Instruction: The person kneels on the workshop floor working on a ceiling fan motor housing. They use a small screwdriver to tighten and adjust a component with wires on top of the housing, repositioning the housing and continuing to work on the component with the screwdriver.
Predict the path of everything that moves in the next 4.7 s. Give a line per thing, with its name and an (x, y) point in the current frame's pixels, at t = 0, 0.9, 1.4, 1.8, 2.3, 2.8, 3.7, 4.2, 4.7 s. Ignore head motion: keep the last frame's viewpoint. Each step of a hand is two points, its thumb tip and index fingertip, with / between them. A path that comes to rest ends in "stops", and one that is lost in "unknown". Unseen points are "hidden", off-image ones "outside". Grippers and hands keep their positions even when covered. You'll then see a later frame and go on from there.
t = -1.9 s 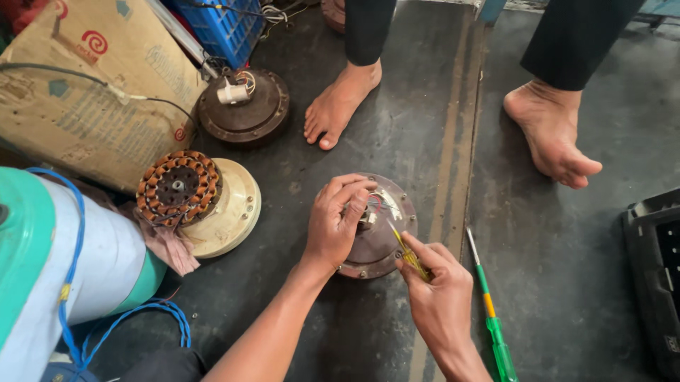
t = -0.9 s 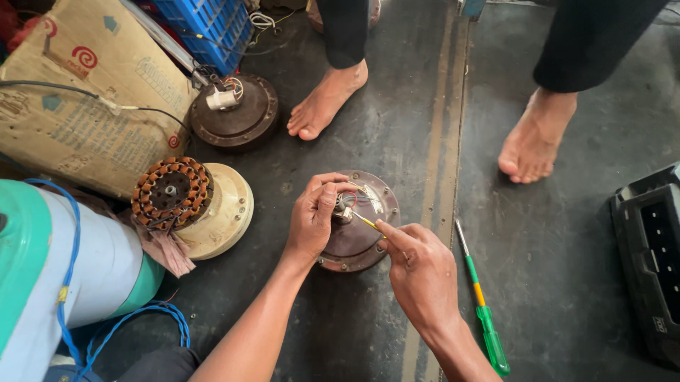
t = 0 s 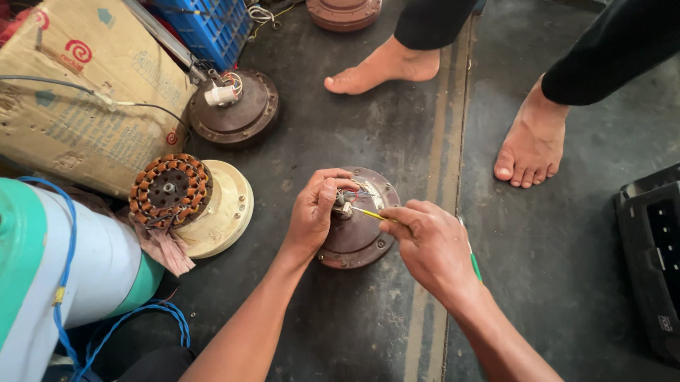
small yellow screwdriver: (382, 218) (380, 218) (381, 221) (373, 221) (371, 221) (375, 222) (374, 226) (365, 221) (369, 228)
left hand: (332, 183)/(354, 190) (325, 177)/(345, 187) (327, 175)/(346, 185) (328, 174)/(347, 185) (329, 174)/(347, 185) (324, 173)/(337, 193) (326, 173)/(342, 185) stops
right hand: (381, 220)/(381, 208) (373, 224)/(377, 207) (372, 227)/(375, 209) (368, 220)/(372, 212) (371, 216)/(362, 213) (364, 230)/(365, 213) (363, 228)/(366, 214) (359, 221)/(361, 211) (364, 232)/(367, 217)

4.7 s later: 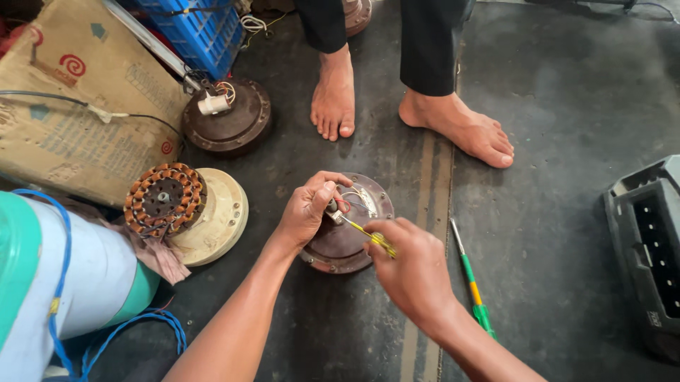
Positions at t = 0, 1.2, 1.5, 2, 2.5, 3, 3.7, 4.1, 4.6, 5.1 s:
small yellow screwdriver: (373, 238) (360, 231) (356, 227) (362, 241) (383, 197) (396, 200) (418, 245) (420, 258) (421, 229) (435, 242)
brown fan motor housing with capacitor and wires: (345, 224) (344, 224) (344, 224) (345, 224) (342, 225) (344, 226) (358, 228) stops
left hand: (331, 183)/(347, 191) (330, 183)/(343, 196) (329, 182)/(340, 201) (332, 186)/(344, 201) (336, 186)/(336, 159) (337, 186)/(344, 167) (332, 214)/(331, 202) (378, 258)/(383, 245) (375, 264)/(382, 253) (374, 266)/(382, 253)
right hand: (368, 242)/(370, 226) (370, 249)/(361, 230) (360, 238)/(358, 223) (364, 244)/(356, 246) (350, 212)/(360, 197) (369, 204)/(373, 201) (389, 242)/(400, 246) (392, 259)/(399, 258) (396, 224)/(403, 216) (406, 234)/(406, 238)

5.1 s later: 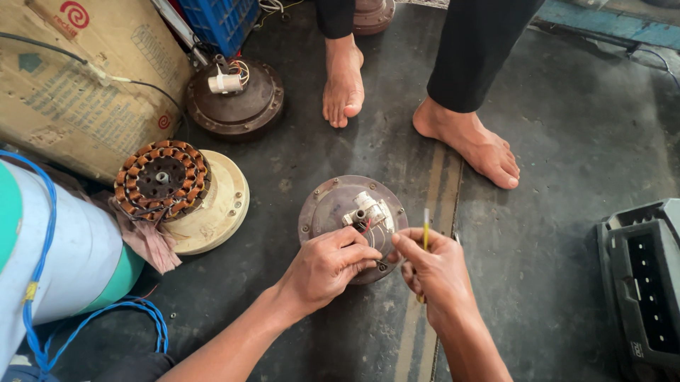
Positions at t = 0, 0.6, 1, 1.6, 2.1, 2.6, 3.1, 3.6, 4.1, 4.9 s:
small yellow screwdriver: (425, 249) (439, 282) (423, 284) (422, 281) (421, 275) (424, 280) (400, 301) (412, 292) stops
left hand: (365, 267)/(375, 255) (380, 267)/(381, 253) (382, 269)/(382, 257) (378, 269)/(387, 257) (377, 262)/(379, 260) (376, 264)/(376, 260) (375, 263)/(376, 261) (375, 262)/(377, 260) (374, 268)/(371, 266) (366, 268)/(368, 266)
right hand: (398, 239)/(396, 242) (403, 273)/(404, 277) (389, 278)/(388, 273) (395, 269)/(390, 270) (390, 272)/(389, 272) (401, 274)/(401, 268) (397, 267)/(389, 284) (393, 274)/(397, 268) (398, 275)/(395, 273) (394, 281)/(385, 304)

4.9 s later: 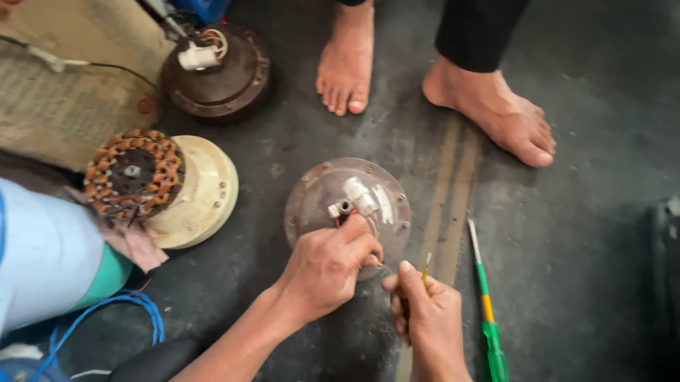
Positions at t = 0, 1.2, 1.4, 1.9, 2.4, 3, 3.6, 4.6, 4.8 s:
small yellow screwdriver: (424, 281) (442, 271) (424, 273) (441, 246) (423, 247) (423, 272) (426, 216) (432, 255) (452, 249)
brown fan motor housing with capacitor and wires: (347, 214) (361, 206) stops
left hand: (370, 259)/(372, 257) (390, 240)/(391, 240) (391, 241)/(391, 239) (368, 243)/(383, 241) (361, 228)/(368, 221) (347, 231)/(343, 214) (351, 234)/(355, 222) (350, 206)/(357, 196) (341, 182)/(345, 157)
right hand: (405, 268)/(395, 292) (419, 251)/(420, 253) (404, 262)/(415, 244) (412, 236)/(404, 237) (398, 222)/(396, 229) (406, 251)/(401, 246) (398, 214)/(401, 210) (404, 235)/(411, 234) (424, 221)/(428, 225)

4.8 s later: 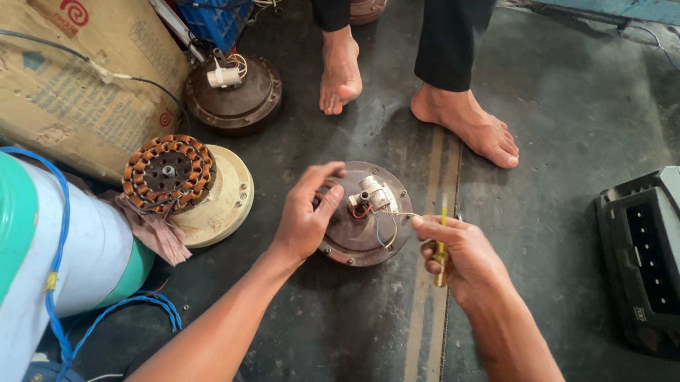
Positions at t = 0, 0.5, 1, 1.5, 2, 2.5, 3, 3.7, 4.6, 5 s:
small yellow screwdriver: (441, 245) (442, 235) (431, 222) (426, 223) (434, 219) (451, 222) (428, 250) (431, 258) (429, 259) (423, 262)
left hand: (341, 188)/(344, 166) (350, 184)/(354, 167) (345, 197)/(346, 177) (337, 190)/(339, 179) (341, 186)/(335, 172) (378, 245)/(393, 229) (382, 220)/(385, 208) (390, 232)/(393, 222) (382, 235)/(393, 226) (387, 231)/(399, 210)
right hand: (415, 221)/(418, 225) (410, 231)/(411, 232) (402, 225)/(403, 229) (398, 222)/(398, 231) (407, 215)/(406, 219) (425, 211)/(424, 217) (404, 244)/(411, 238) (408, 232)/(406, 233) (412, 230)/(405, 237) (408, 237)/(407, 241)

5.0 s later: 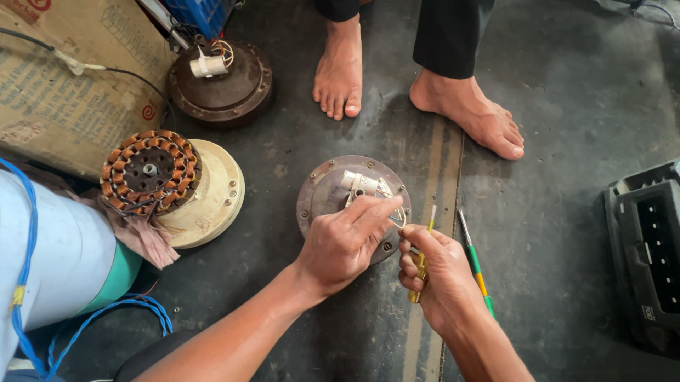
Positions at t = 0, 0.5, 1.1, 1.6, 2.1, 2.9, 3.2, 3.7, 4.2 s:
small yellow screwdriver: (423, 257) (427, 237) (413, 271) (427, 253) (408, 260) (436, 254) (409, 263) (424, 267) (418, 261)
left hand: (385, 226)/(398, 204) (398, 234)/(399, 225) (388, 233)/(386, 230) (384, 233)/(385, 229) (389, 233)/(388, 226) (382, 234)/(385, 232) (383, 232)/(386, 231) stops
right hand: (408, 231)/(406, 235) (405, 234)/(401, 240) (399, 241)/(395, 249) (405, 250)/(405, 246) (396, 250)/(400, 236) (414, 247)/(416, 254) (396, 250)/(402, 237) (413, 243)/(414, 260) (399, 244)/(404, 237)

